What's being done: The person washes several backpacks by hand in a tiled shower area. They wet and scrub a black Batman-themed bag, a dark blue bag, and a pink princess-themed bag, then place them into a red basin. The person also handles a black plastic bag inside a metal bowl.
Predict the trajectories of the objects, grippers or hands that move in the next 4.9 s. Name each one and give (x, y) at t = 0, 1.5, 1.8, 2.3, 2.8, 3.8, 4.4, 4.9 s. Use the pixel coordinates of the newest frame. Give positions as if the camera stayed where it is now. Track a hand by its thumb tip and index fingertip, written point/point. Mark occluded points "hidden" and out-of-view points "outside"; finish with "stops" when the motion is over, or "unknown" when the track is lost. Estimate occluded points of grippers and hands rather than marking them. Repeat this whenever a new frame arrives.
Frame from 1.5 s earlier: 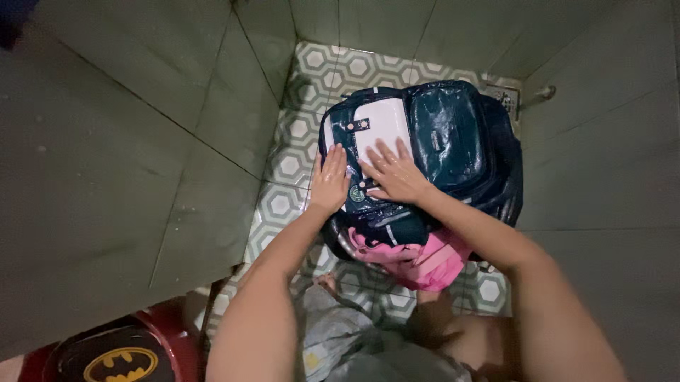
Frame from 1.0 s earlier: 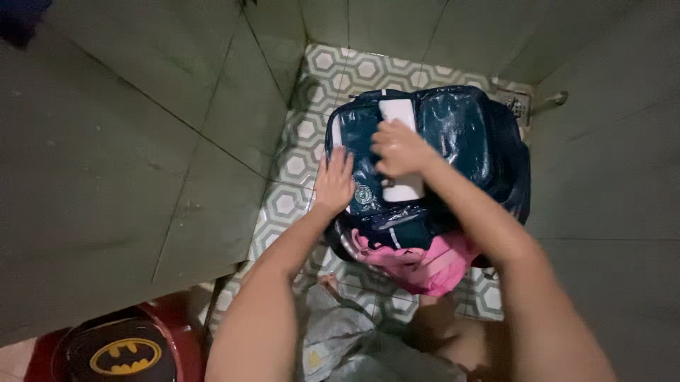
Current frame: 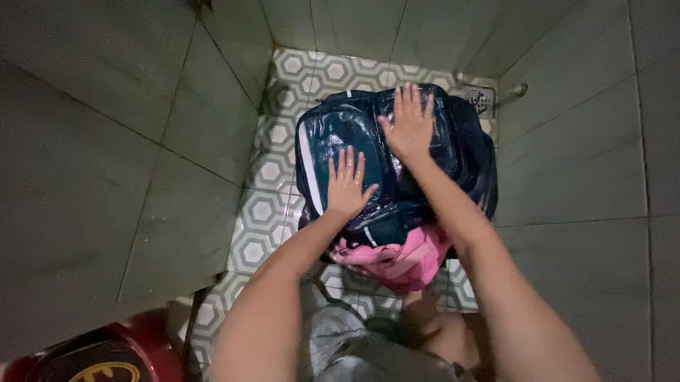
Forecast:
dark blue backpack: (388, 161) (388, 172) (412, 164) (460, 157) (426, 166) (416, 176) (403, 171) (401, 169)
left hand: (377, 188)/(361, 154) (350, 184)/(344, 180) (388, 185)/(380, 167) (391, 195)/(383, 154) (380, 196)/(378, 180) (408, 170)/(392, 163) (399, 187)/(397, 164) (392, 140)/(383, 139)
right hand: (375, 124)/(392, 92) (422, 137)/(463, 110) (466, 131)/(484, 109) (533, 135)/(562, 111) (491, 100)/(496, 101) (468, 138)/(460, 133) (423, 136)/(421, 128) (443, 138)/(446, 123)

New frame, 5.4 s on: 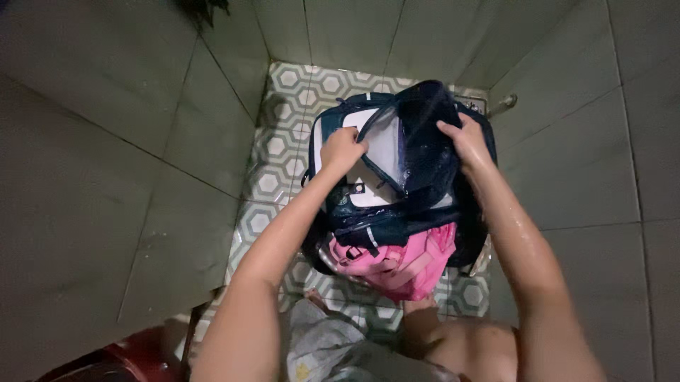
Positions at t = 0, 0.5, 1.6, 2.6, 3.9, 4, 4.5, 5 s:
dark blue backpack: (390, 170) (395, 165) (390, 155) (486, 131) (483, 152) (481, 152) (462, 155) (468, 165)
left hand: (364, 146)/(356, 144) (321, 119)/(315, 121) (279, 121)/(282, 128) (306, 113)/(314, 111) (414, 211)/(396, 194) (412, 210)/(394, 194) (384, 161)/(353, 133) (437, 153)/(430, 138)
right hand: (439, 124)/(436, 118) (402, 162)/(402, 144) (476, 144)/(512, 119) (635, 114)/(646, 98) (635, 153)/(671, 133) (614, 145)/(641, 116) (388, 167)/(399, 140) (419, 147)/(409, 137)

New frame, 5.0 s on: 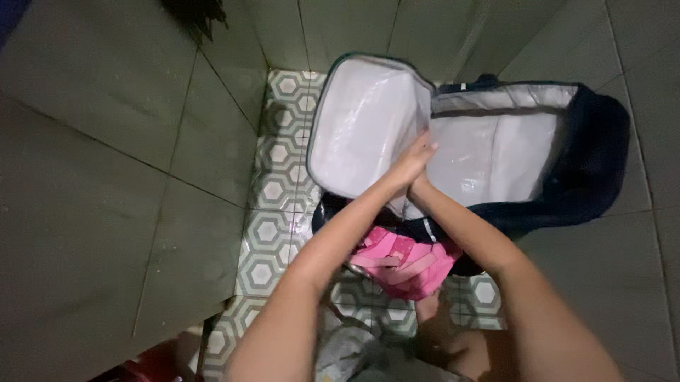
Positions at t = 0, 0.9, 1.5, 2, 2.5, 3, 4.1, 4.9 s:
dark blue backpack: (467, 154) (459, 148) (437, 150) (385, 138) (380, 124) (346, 103) (499, 114) (385, 113)
left hand: (433, 144)/(426, 129) (383, 140)/(388, 129) (339, 145)/(333, 134) (385, 125)/(369, 106) (371, 114)/(381, 107) (311, 96)/(326, 83) (345, 96)/(395, 82) (316, 131)/(350, 116)
right hand: (415, 139)/(404, 129) (392, 132)/(409, 114) (541, 130)/(596, 93) (366, 61)/(383, 19) (451, 89)/(443, 89) (384, 148)/(367, 151) (611, 78)/outside (416, 65)/(426, 31)

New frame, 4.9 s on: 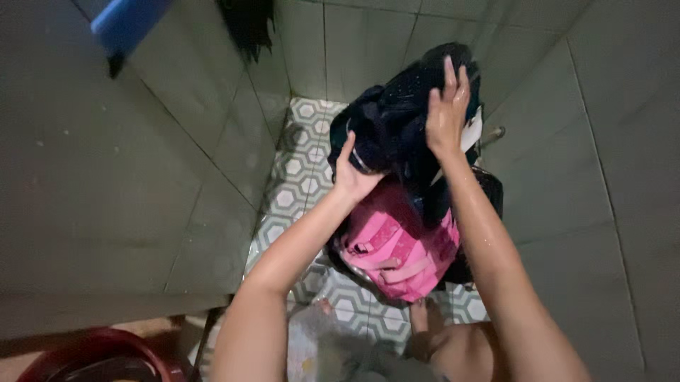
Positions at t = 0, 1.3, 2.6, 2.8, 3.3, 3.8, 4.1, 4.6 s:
dark blue backpack: (409, 127) (411, 147) (449, 128) (436, 113) (388, 97) (427, 132) (443, 152) (484, 157)
left hand: (350, 134)/(378, 128) (372, 136)/(391, 135) (437, 101)/(456, 102) (394, 89)/(424, 84) (391, 63)/(429, 58) (463, 127)/(456, 102) (396, 151)/(376, 111) (426, 93)/(400, 101)
right hand: (439, 91)/(450, 68) (413, 120)/(427, 89) (457, 139)/(468, 111) (434, 148)/(470, 119) (463, 156)/(462, 114) (533, 119)/(525, 105) (542, 154)/(532, 138) (598, 173)/(590, 145)

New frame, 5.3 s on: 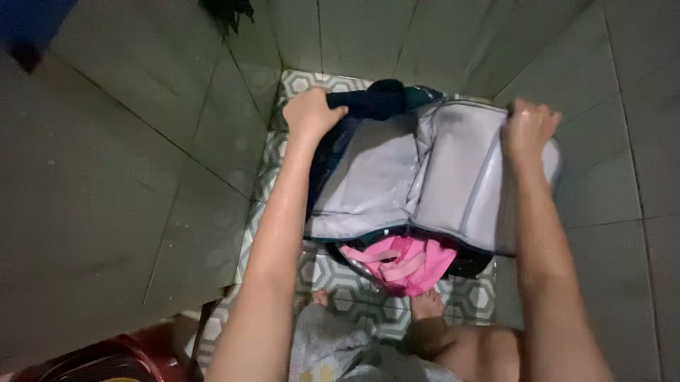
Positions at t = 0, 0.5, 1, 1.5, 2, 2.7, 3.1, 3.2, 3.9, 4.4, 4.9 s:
dark blue backpack: (409, 170) (388, 169) (383, 160) (392, 165) (400, 166) (392, 150) (357, 141) (349, 141) (341, 162) (411, 162) (442, 179)
left hand: (345, 112)/(321, 98) (312, 125)/(293, 109) (393, 84)/(377, 96) (391, 113)/(378, 95) (398, 157)/(386, 106) (322, 104)/(305, 79) (271, 80)/(271, 65) (263, 83)/(262, 67) (334, 111)/(310, 95) (456, 183)/(460, 167) (367, 170)/(343, 163)
right hand: (519, 117)/(515, 115) (476, 109)/(476, 99) (404, 76)/(380, 94) (390, 103)/(385, 96) (396, 129)/(401, 129) (482, 140)/(513, 144) (447, 113)/(484, 97) (433, 108)/(471, 88) (386, 110)/(392, 105) (468, 134)/(474, 126) (512, 160)/(515, 161)

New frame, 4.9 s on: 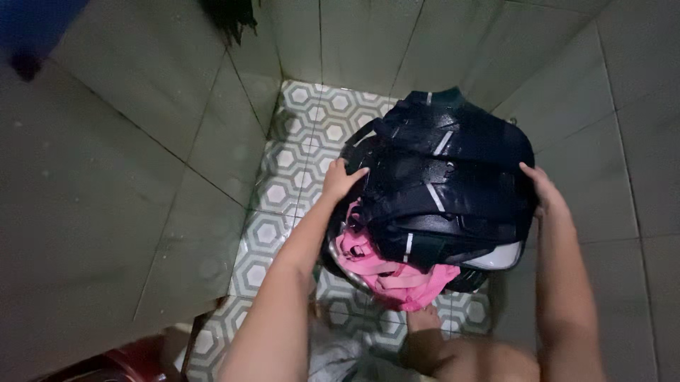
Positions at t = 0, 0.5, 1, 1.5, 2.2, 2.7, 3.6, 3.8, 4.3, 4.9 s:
dark blue backpack: (446, 180) (451, 181) (379, 107) (394, 163) (376, 153) (412, 152) (381, 156) (361, 153) (230, 226) outside
left hand: (369, 168)/(345, 160) (397, 165)/(361, 167) (349, 89)/(327, 67) (434, 156)/(411, 102) (390, 112)/(376, 98) (437, 103)/(439, 86) (340, 120)/(328, 119) (311, 127)/(301, 124) (83, 242)/(55, 215) outside
right hand: (520, 165)/(522, 166) (530, 166)/(540, 167) (462, 137)/(481, 119) (435, 87)/(468, 61) (397, 79)/(427, 44) (464, 77)/(492, 61) (418, 84)/(468, 57) (391, 85)/(447, 48) (317, 111)/(359, 49) (82, 351)/(80, 301)

